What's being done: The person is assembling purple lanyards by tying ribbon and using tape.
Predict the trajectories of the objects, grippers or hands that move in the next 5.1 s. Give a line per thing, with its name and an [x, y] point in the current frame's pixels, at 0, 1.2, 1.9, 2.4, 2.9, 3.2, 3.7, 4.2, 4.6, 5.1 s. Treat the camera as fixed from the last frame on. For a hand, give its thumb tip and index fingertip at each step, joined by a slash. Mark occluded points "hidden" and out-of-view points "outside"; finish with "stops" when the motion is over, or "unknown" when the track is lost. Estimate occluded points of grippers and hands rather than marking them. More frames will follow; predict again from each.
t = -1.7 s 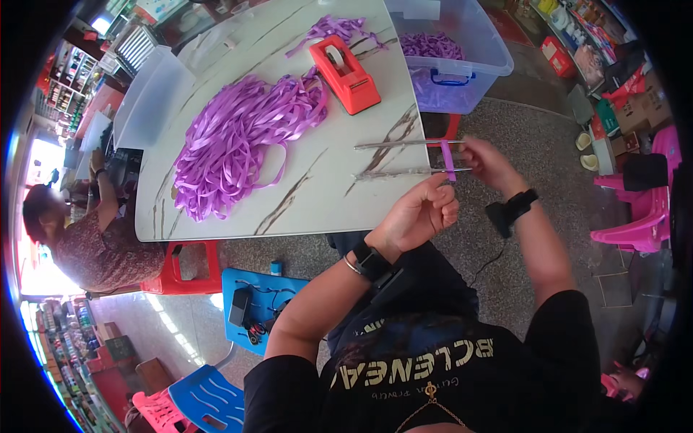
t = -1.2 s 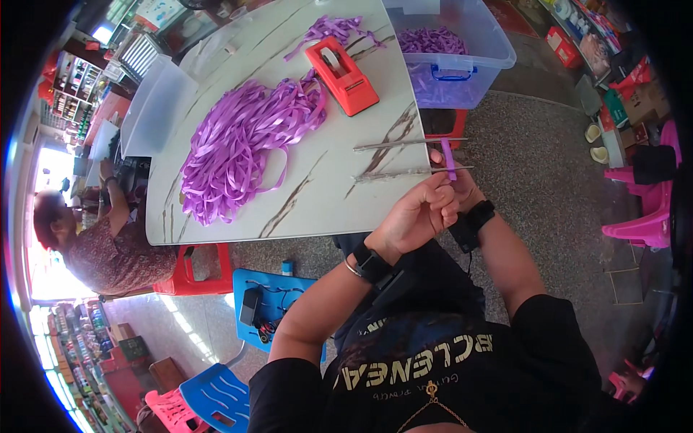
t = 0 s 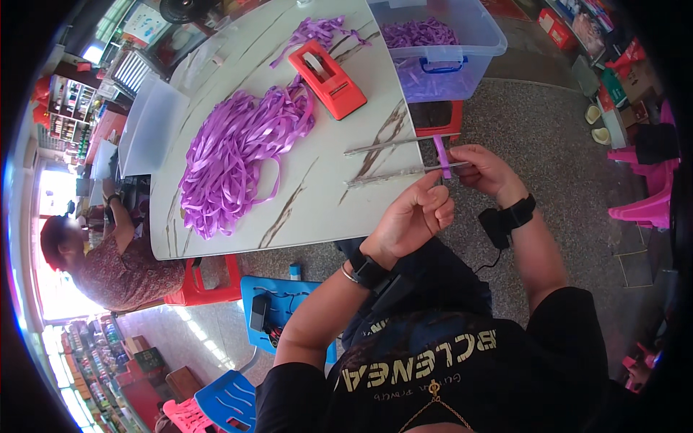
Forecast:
purple ribbon lanyard: [443, 157] [439, 146] [451, 154] [509, 147] [310, 72] [228, 65] stops
purple ribbon lanyard: hidden hidden hidden hidden hidden hidden [263, 83] [300, 94] [214, 143] [151, 402]
purple ribbon lanyard: hidden hidden hidden hidden hidden hidden hidden [344, 164] [320, 123] [329, 132]
left hand: [433, 196]/[446, 177] [434, 195]/[449, 173] [438, 190]/[440, 182] [379, 192]/[408, 169] [311, 168]/[327, 158] [283, 158]/[295, 150] [254, 139]/[258, 128] [304, 117]/[285, 89] [145, 176]/[154, 167] unknown
right hand: [453, 150]/[449, 159] [430, 154]/[445, 152] [450, 140]/[437, 142] [494, 126]/[495, 141] [295, 52]/[297, 50] [317, 109]/[314, 102] [289, 58]/[299, 73] [300, 84]/[304, 97] [268, 77]/[273, 89] [253, 46]/[259, 47]

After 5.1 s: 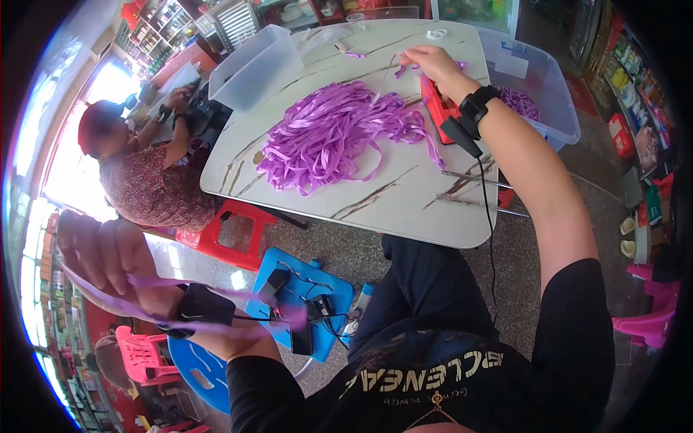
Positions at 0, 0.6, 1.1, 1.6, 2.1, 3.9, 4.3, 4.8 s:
purple ribbon lanyard: [162, 303] [395, 200] [475, 244] [531, 259] [517, 239] [505, 250] [501, 242] [524, 228]
left hand: [56, 243]/[67, 250] [364, 179]/[371, 176] [409, 247]/[414, 246] [522, 245]/[530, 229] [529, 228]/[530, 230] [438, 257]/[439, 262] [431, 240]/[436, 232] [457, 211]/[473, 197]
right hand: [401, 52]/[401, 55] [421, 225]/[399, 236] [525, 244]/[524, 229] [542, 242]/[547, 235] [553, 238]/[560, 230] [549, 254]/[559, 232] [535, 241]/[566, 201] [502, 250]/[564, 186]

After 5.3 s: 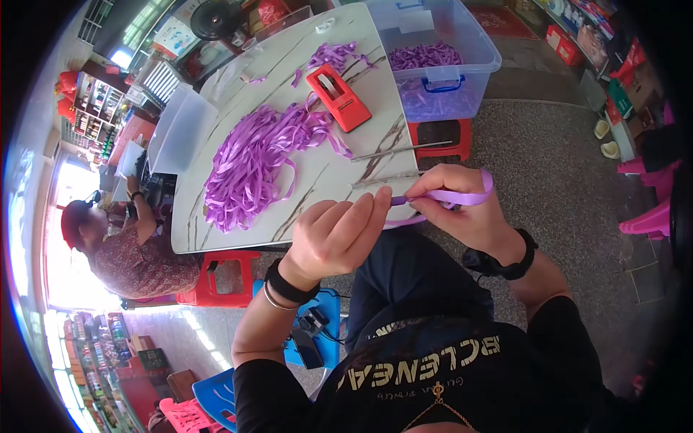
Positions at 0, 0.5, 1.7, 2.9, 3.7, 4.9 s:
purple ribbon lanyard: [439, 199] [434, 234] [445, 223] [443, 155] [440, 163] [449, 228]
left hand: [359, 214]/[382, 191] [407, 224]/[415, 237] [438, 211]/[442, 216] [436, 143]/[434, 140] [437, 146]/[430, 146] [436, 139]/[428, 139]
right hand: [418, 206]/[414, 194] [433, 215]/[434, 213] [458, 217]/[461, 211] [448, 161]/[442, 162] [444, 167]/[439, 166] [455, 322]/[447, 317]

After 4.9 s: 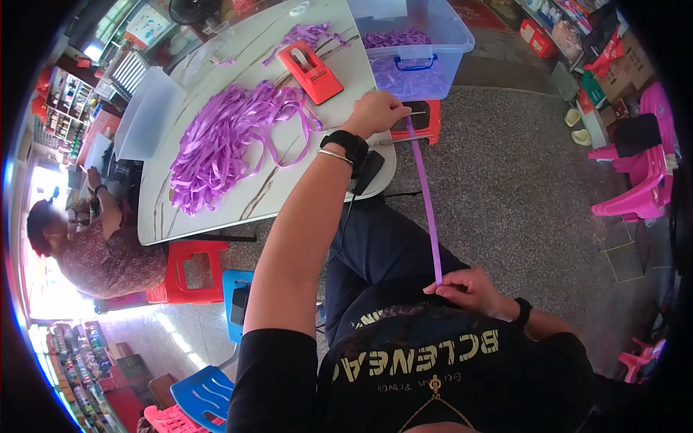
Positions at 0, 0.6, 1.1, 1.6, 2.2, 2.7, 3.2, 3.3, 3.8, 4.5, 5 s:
purple ribbon lanyard: [426, 198] [427, 200] [436, 143] [402, 90] [414, 150] [411, 128] [416, 137] [415, 138] [413, 136] [411, 131] [408, 129]
left hand: [408, 112]/[400, 114] [409, 112]/[399, 114] [408, 116]/[401, 116] [401, 112]/[394, 114] [406, 118]/[401, 117] [405, 114]/[399, 117] [405, 110]/[401, 111] [406, 116]/[402, 116] [408, 120]/[402, 121] [411, 155]/[421, 153] [404, 159]/[412, 145]
right hand: [438, 294]/[430, 291] [437, 298]/[430, 294] [493, 146]/[464, 119] [384, 21]/[372, 27] [421, 186]/[415, 190] [437, 146]/[422, 129] [407, 111]/[399, 116] [407, 130]/[400, 135] [418, 153]/[418, 155] [418, 151]/[419, 158] [391, 70]/[384, 78]

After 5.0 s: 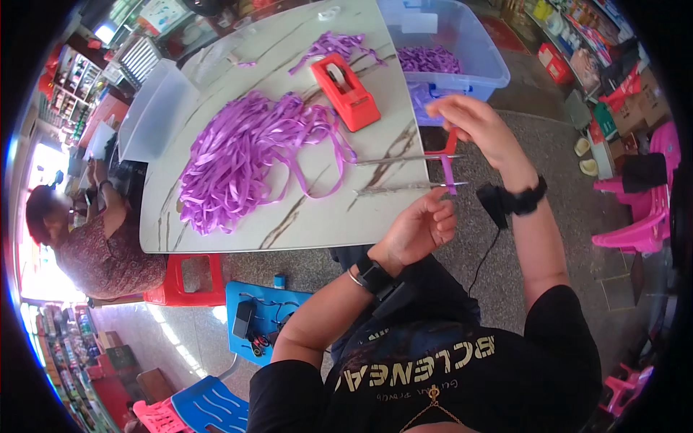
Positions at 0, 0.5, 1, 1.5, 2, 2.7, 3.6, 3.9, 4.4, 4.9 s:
purple ribbon lanyard: [448, 174] [449, 176] [435, 163] [448, 193] [453, 181] [451, 179] stops
piece of clear tape: hidden hidden [357, 110] [378, 118] [436, 167] [444, 176] hidden hidden hidden hidden
right hand: [441, 110]/[430, 115] [347, 85]/[353, 90] [363, 116]/[368, 120] [382, 114]/[392, 115] [440, 167]/[448, 170] [454, 175]/[469, 168] [440, 172]/[434, 177] [450, 171]/[446, 176] [456, 167]/[455, 177] [442, 173]/[436, 179]

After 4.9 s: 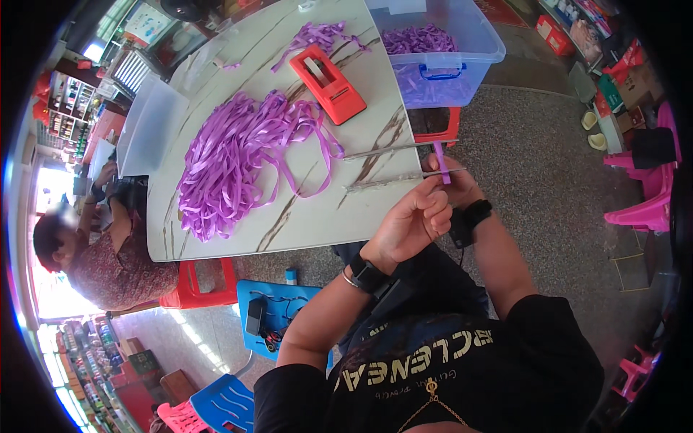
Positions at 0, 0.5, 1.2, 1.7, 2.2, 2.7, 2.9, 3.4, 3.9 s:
purple ribbon lanyard: [442, 162] [443, 162] [440, 162] [442, 161] [440, 162] [445, 159] [447, 159] [492, 209] [407, 177]
left hand: [433, 200]/[445, 181] [435, 199]/[449, 179] [435, 197]/[448, 178] [433, 198]/[442, 183] [433, 195]/[439, 187] [430, 196]/[450, 187] [398, 197]/[423, 184] [454, 218]/[467, 175] [393, 186]/[397, 169]
right hand: [437, 159]/[431, 165] [440, 152]/[429, 158] [443, 155]/[454, 159] [432, 157]/[424, 161] [453, 144]/[441, 148] [448, 144]/[435, 147] [451, 143]/[442, 145] [495, 197]/[473, 172] [423, 192]/[415, 167]

